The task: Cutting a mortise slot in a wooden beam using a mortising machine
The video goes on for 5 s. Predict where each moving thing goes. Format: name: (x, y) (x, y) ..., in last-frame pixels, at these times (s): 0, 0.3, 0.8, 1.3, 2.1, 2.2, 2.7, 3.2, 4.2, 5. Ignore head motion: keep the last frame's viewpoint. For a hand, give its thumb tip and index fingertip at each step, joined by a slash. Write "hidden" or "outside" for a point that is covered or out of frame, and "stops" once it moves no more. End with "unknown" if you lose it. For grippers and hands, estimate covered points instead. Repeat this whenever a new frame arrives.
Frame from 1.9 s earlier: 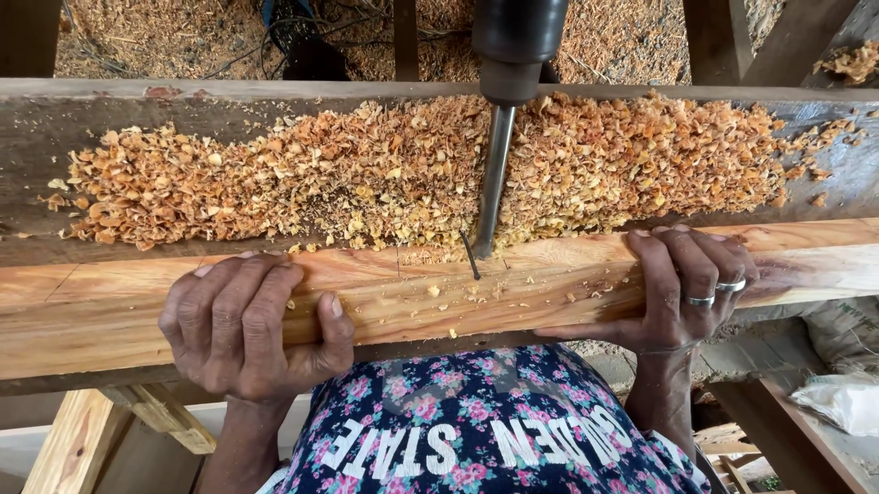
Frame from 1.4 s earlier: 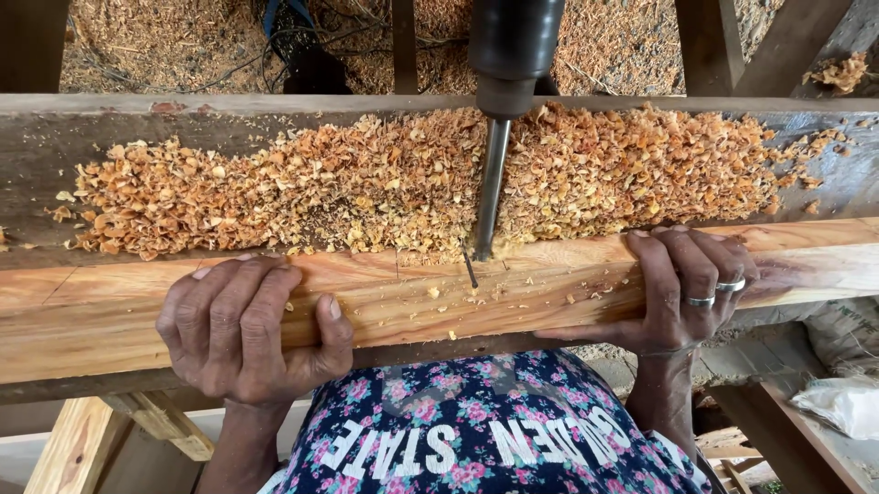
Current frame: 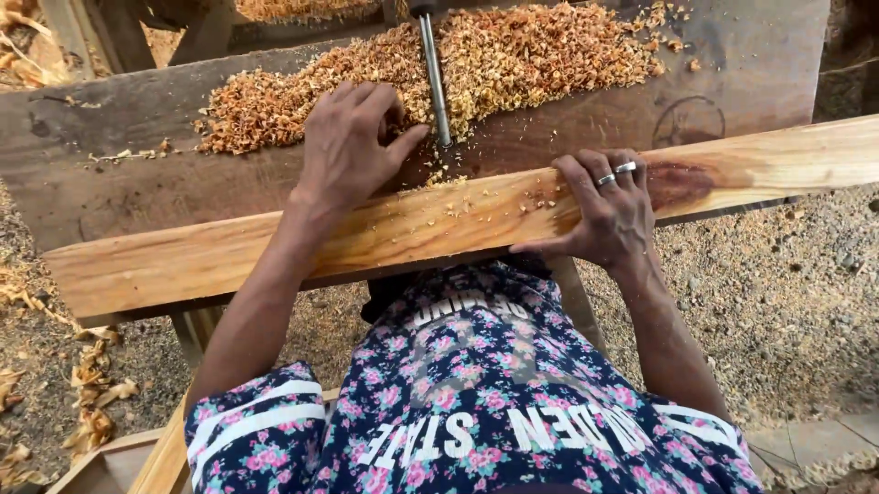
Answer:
long wooden beam: (460, 220) (460, 215) (435, 192) (426, 168) (419, 139) (419, 138) (427, 168) (430, 169) (425, 159) (424, 148)
left hand: (428, 131)/(390, 122) (319, 166)/(280, 122) (402, 233)/(339, 177) (384, 204)/(332, 163) (374, 174)/(324, 139) (360, 163)/(326, 138) (383, 205)/(331, 163) (358, 182)/(336, 169) (361, 185)/(327, 159) (369, 181)/(326, 145)
right hand: (514, 254)/(559, 164) (518, 250)/(564, 152) (540, 199)/(583, 134) (541, 162)/(578, 111) (537, 127)/(574, 78) (540, 124)/(575, 80) (535, 162)/(581, 107) (546, 154)/(581, 118) (541, 154)/(580, 102) (531, 158)/(583, 91)

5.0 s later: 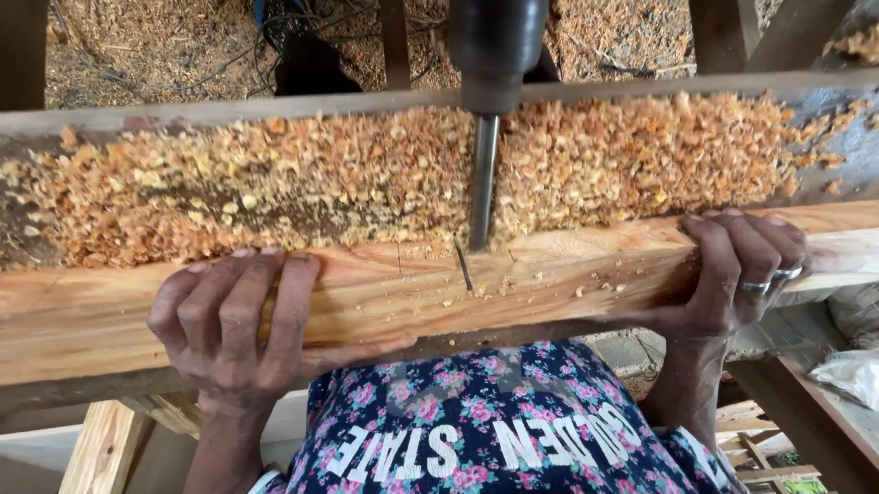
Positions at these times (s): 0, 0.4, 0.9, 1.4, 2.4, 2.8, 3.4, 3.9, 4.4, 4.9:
long wooden beam: (450, 288) (451, 308) (450, 289) (449, 305) (444, 298) (444, 296) (443, 290) (442, 298) (442, 282) (451, 295)
left hand: (370, 349)/(298, 259) (385, 367)/(315, 288) (319, 282)/(303, 265) (385, 352)/(306, 284) (355, 341)/(304, 279) (337, 321)/(303, 273) (347, 320)/(298, 262) (373, 360)/(289, 270) (359, 345)/(290, 256) (385, 362)/(305, 279)
right hand: (593, 327)/(690, 228) (611, 332)/(673, 249) (653, 287)/(687, 222) (605, 329)/(677, 244) (612, 324)/(671, 244) (593, 327)/(674, 240) (618, 307)/(681, 227) (594, 328)/(676, 237) (613, 315)/(682, 221) (618, 324)/(682, 233)

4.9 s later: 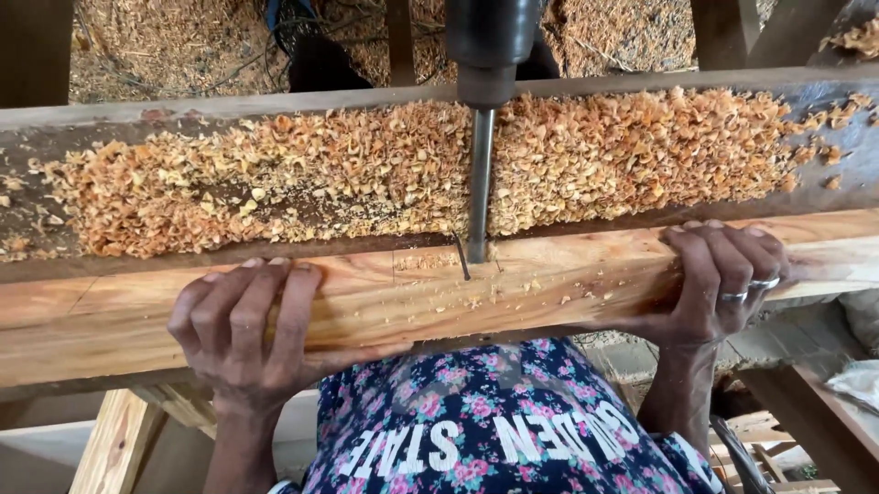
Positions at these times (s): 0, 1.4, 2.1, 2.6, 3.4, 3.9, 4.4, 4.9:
long wooden beam: (446, 291) (454, 297) (450, 284) (489, 288) (429, 301) (482, 285) (445, 296) (479, 282)
left hand: (382, 355)/(307, 274) (392, 350)/(314, 269) (353, 331)/(281, 247) (411, 345)/(353, 256) (329, 354)/(275, 271) (364, 351)/(302, 242) (311, 357)/(238, 258) (378, 344)/(313, 243)
right hand: (609, 321)/(674, 233) (608, 324)/(681, 235) (613, 321)/(688, 216) (640, 326)/(728, 226) (569, 340)/(654, 240) (642, 328)/(724, 222) (586, 336)/(670, 233) (651, 317)/(743, 209)

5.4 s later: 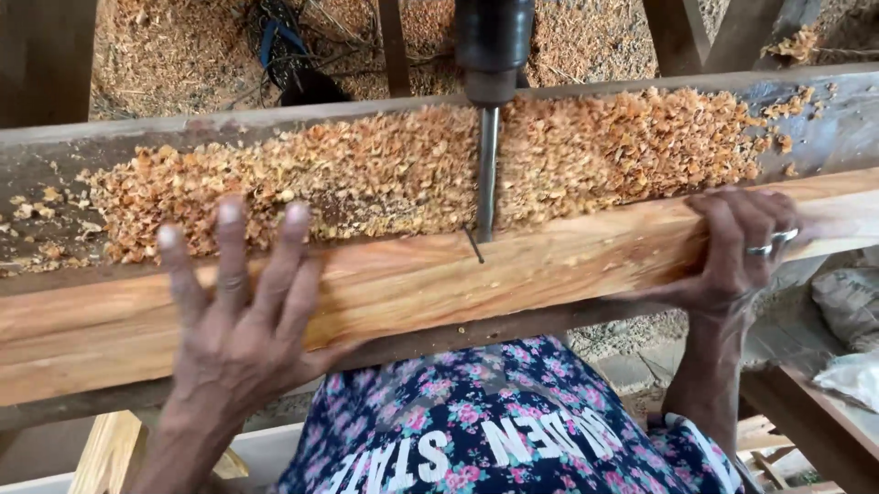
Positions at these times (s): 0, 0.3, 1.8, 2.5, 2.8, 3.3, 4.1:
long wooden beam: (460, 277) (444, 281) (466, 273) (468, 271) (471, 269) (494, 264) (469, 278)
left hand: (385, 347)/(311, 243) (348, 349)/(275, 258) (351, 348)/(289, 258) (372, 343)/(308, 250) (375, 342)/(311, 249) (396, 337)/(334, 246) (373, 344)/(312, 247)
right hand: (625, 303)/(694, 199) (599, 309)/(668, 206) (622, 291)/(684, 191) (631, 283)/(694, 188) (635, 288)/(697, 189) (656, 277)/(714, 182) (621, 275)/(688, 197)

